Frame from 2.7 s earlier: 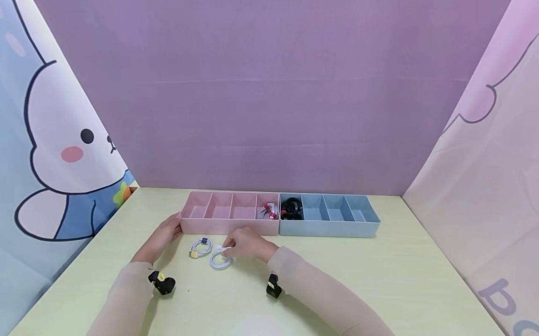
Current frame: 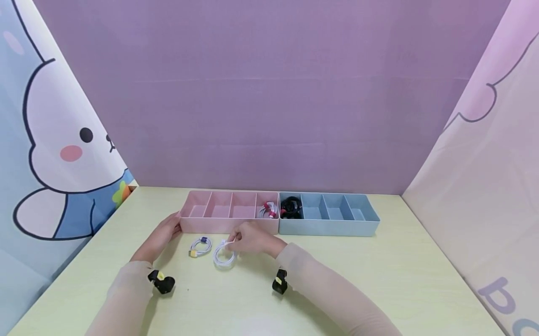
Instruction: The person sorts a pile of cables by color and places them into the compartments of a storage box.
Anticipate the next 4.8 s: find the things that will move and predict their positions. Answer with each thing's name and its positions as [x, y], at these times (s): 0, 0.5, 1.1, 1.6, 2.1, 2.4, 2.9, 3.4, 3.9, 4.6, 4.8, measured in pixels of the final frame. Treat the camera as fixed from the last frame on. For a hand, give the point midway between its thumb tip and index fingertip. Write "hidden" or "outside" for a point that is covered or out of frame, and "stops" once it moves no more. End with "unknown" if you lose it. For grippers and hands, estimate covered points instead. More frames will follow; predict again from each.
coiled white cable: [224, 254] [225, 249] [229, 241] [234, 235] [239, 229] [241, 226] [250, 218] [257, 213] [262, 209] [267, 207] [268, 207]
right hand: [226, 248] [228, 243] [232, 235] [236, 229] [241, 223] [244, 221] [252, 214] [259, 208] [264, 204] [269, 202] [269, 202]

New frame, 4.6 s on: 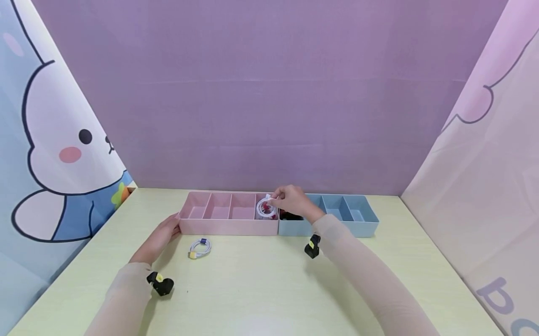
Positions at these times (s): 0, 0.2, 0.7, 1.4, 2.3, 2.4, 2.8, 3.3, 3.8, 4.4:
right hand: [268, 203] [269, 203] [268, 203] [264, 200] [252, 204] [251, 205] [245, 208] [236, 217] [227, 224] [220, 235]

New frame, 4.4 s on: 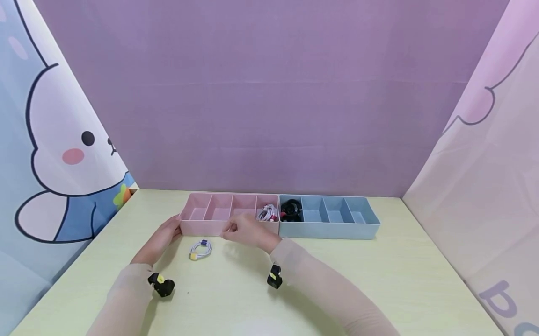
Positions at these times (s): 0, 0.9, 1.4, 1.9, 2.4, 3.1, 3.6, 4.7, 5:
right hand: [220, 236] [212, 244] [207, 246] [205, 247] [206, 249] [210, 251] [206, 251] [210, 248] [213, 247]

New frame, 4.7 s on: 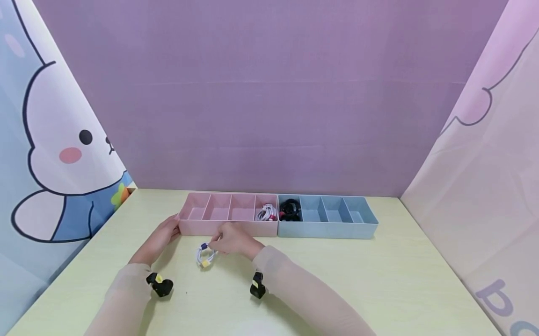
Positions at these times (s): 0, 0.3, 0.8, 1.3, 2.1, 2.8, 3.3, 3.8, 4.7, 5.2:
white cable with yellow and blue ends: [206, 255] [209, 254] [211, 252] [214, 249] [232, 233] [246, 218] [253, 212] [262, 207] [265, 205] [266, 205]
right hand: [209, 247] [212, 246] [213, 244] [215, 241] [235, 226] [249, 212] [255, 206] [263, 201] stops

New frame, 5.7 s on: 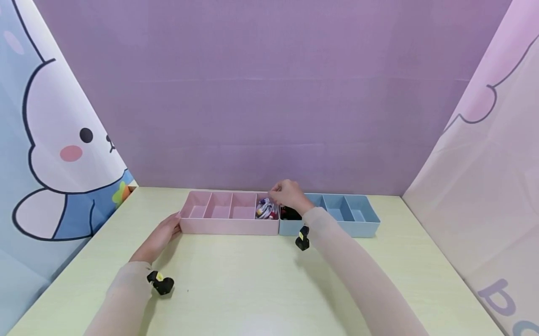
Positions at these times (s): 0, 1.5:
right hand: [268, 195] [275, 207]

